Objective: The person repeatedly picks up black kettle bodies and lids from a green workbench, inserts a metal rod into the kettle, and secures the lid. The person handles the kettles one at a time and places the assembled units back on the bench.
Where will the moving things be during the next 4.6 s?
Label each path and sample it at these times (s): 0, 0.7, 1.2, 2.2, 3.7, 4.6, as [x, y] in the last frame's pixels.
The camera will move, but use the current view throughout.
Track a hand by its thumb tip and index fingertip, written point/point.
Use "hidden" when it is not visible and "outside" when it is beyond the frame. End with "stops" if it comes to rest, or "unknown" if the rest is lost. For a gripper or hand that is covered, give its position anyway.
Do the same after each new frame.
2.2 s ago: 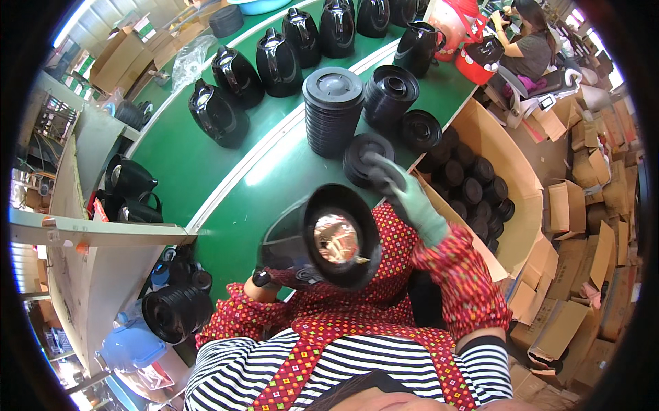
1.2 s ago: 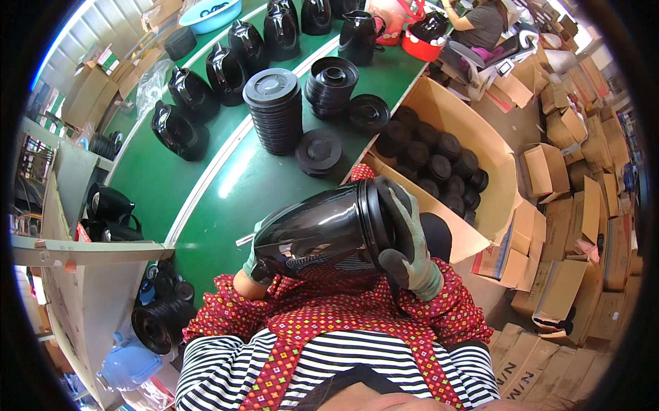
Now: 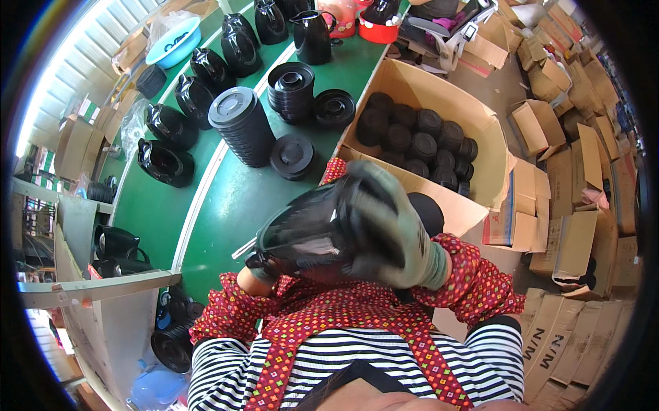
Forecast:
glossy black kettle body: [307, 234] [332, 236] [322, 230] [314, 241] [348, 226] [373, 255]
round black plastic lid: [352, 221] [399, 226] [394, 226] [382, 235] hidden [377, 214]
metal T-handle rod tool: [245, 249] hidden hidden hidden hidden [272, 230]
left hand: [311, 240]/[300, 205] [299, 236]/[281, 202] [294, 241]/[288, 199] [327, 244]/[333, 211] [320, 262]/[336, 230] [258, 259]/[251, 218]
right hand: [350, 275]/[344, 192] [390, 189]/[354, 191] [397, 210]/[373, 174] [361, 297]/[347, 229] [361, 259]/[347, 230] [372, 219]/[381, 200]

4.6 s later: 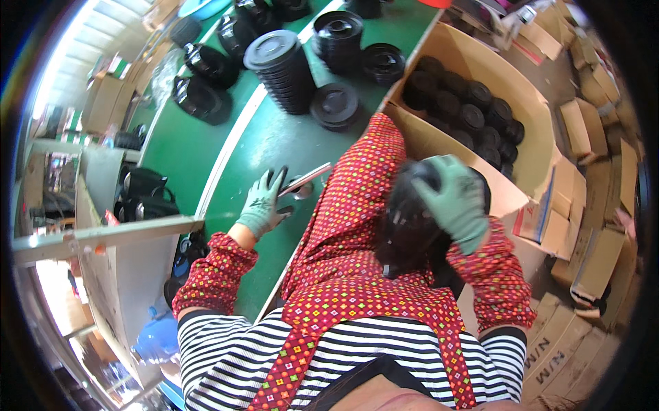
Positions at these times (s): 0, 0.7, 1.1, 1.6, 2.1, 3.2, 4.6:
glossy black kettle body: [410, 221] [425, 177] [418, 172] [411, 168] hidden [418, 211] [175, 112]
round black plastic lid: [420, 177] [422, 163] [413, 168] [403, 173] hidden [420, 182] hidden
metal T-handle rod tool: [305, 181] [400, 120] [415, 132] [430, 146] hidden [367, 113] [293, 176]
left hand: [287, 211]/[284, 167] [365, 170]/[376, 118] [456, 222]/[478, 194] [435, 241]/[438, 225] [452, 179]/[449, 119] [332, 130]/[335, 121] [171, 116]/[175, 127]
right hand: [414, 181]/[426, 163] [421, 127]/[410, 99] [409, 155]/[398, 142] [420, 170]/[420, 152] [431, 193]/[425, 151] [426, 234]/[436, 166] [322, 172]/[319, 147]

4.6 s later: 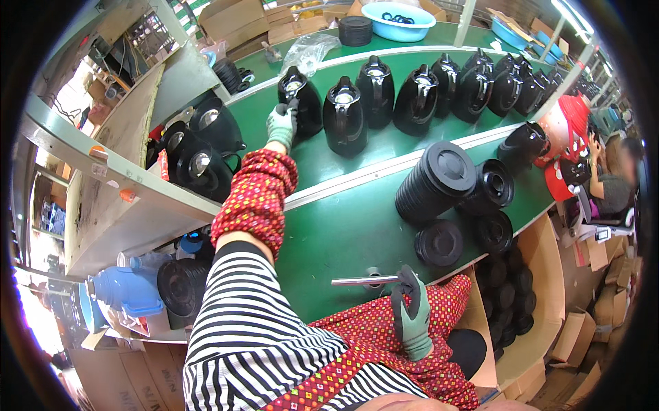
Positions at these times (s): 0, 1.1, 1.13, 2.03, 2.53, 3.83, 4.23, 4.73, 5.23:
glossy black kettle body: [216, 125] [319, 199] [330, 212] [389, 320] [366, 282] [446, 358] [420, 343] [435, 358] [441, 370]
round black plastic lid: [440, 244] [440, 244] [440, 244] [440, 244] [436, 239] [472, 369] [469, 375] [465, 383] [465, 390]
metal T-handle rod tool: [371, 281] [413, 278] stops
left hand: [293, 102]/[286, 114] [301, 221]/[300, 200] [308, 242]/[311, 222] [365, 296]/[384, 264] [353, 290]/[367, 266] [412, 313]/[423, 296] [380, 312]/[391, 292] [390, 336]/[407, 297] [402, 340]/[416, 304]
right hand: [394, 294]/[406, 270] [384, 267]/[409, 230] [385, 260]/[414, 219] [445, 329]/[415, 302] [415, 257]/[436, 219] [491, 356]/[491, 322] [444, 379]/[491, 343] [461, 391]/[494, 348] [473, 386]/[493, 346]

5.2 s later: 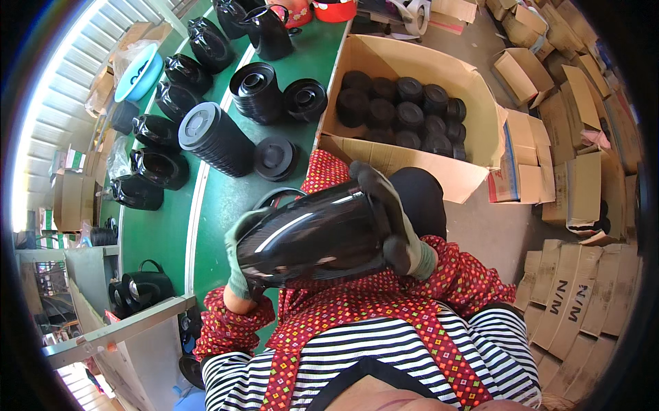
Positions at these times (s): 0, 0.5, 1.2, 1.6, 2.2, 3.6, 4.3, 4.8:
glossy black kettle body: [312, 236] [323, 235] [303, 233] [304, 219] [317, 215] [365, 247] [347, 234] [336, 225]
round black plastic lid: [381, 221] [389, 218] [373, 218] [369, 198] hidden [357, 213] [346, 215] [339, 216]
metal T-handle rod tool: [272, 200] [272, 200] hidden hidden hidden [268, 211] [308, 207] [354, 202]
left hand: [285, 248]/[269, 215] [283, 232]/[270, 209] [297, 240]/[291, 206] [264, 207]/[260, 183] [300, 255]/[315, 208] [265, 240]/[255, 213] [384, 228]/[401, 190] [432, 231]/[428, 202]
right hand: [381, 210]/[362, 161] [386, 197]/[353, 183] [361, 243]/[351, 181] [376, 185]/[375, 157] [360, 250]/[327, 203] [374, 227]/[361, 204] [344, 166]/[332, 160] [332, 200]/[321, 196]

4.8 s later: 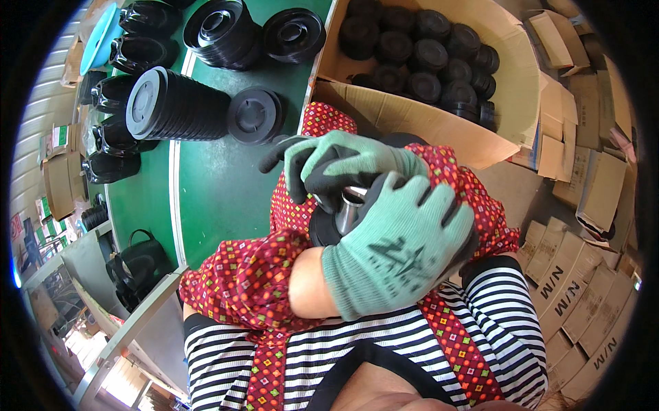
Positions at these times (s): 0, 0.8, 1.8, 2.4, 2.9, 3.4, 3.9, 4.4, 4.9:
glossy black kettle body: [327, 231] hidden [352, 253] [349, 227] [174, 208] [138, 172] stops
glossy black kettle body: [140, 265] [140, 265] [140, 265] [140, 265] [140, 265] [140, 265] [136, 252] [183, 249] [255, 268]
round black plastic lid: [332, 221] hidden [344, 234] [367, 190] hidden hidden hidden hidden hidden
metal T-handle rod tool: [353, 200] hidden [352, 181] [259, 176] [246, 200] stops
left hand: [448, 256]/[451, 218] [421, 234]/[393, 108] [326, 204]/[346, 158] [265, 207]/[243, 183] [199, 245]/[203, 226] [143, 176]/[144, 184] [143, 239]/[136, 245] [236, 273]/[218, 263] [258, 252]/[267, 213]
right hand: [323, 193]/[308, 186] [360, 207]/[328, 161] [354, 221]/[363, 170] [380, 210]/[383, 166] [261, 150]/[254, 131] [269, 184]/[264, 171] [260, 198]/[257, 181] [197, 229]/[209, 198] [286, 251]/[259, 210]

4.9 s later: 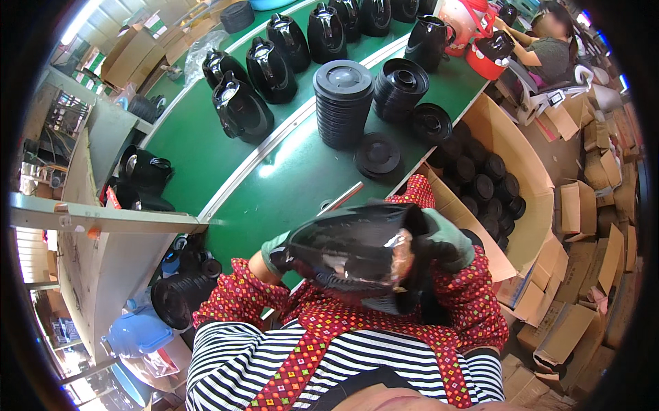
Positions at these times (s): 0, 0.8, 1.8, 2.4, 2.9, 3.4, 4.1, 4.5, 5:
glossy black kettle body: [352, 255] [323, 221] [358, 258] [332, 310] [379, 309] [463, 324] [450, 302] [423, 330] [406, 267]
round black plastic lid: [379, 155] [393, 173] [448, 195] hidden hidden [491, 320] [481, 302] [454, 329] [442, 275]
left hand: [333, 249]/[355, 226] [302, 219]/[322, 206] [294, 218]/[315, 208] [257, 301]/[247, 262] [331, 307]/[336, 272] [440, 273]/[450, 253] [409, 257]/[419, 231] [418, 281]/[431, 251] [371, 210]/[380, 183]
right hand: [416, 246]/[380, 216] [385, 199]/[396, 143] [375, 219]/[364, 190] [331, 268]/[316, 224] [441, 244]/[402, 221] [468, 359]/[511, 322] [474, 335]/[511, 264] [425, 356]/[475, 325] [409, 293]/[457, 249]

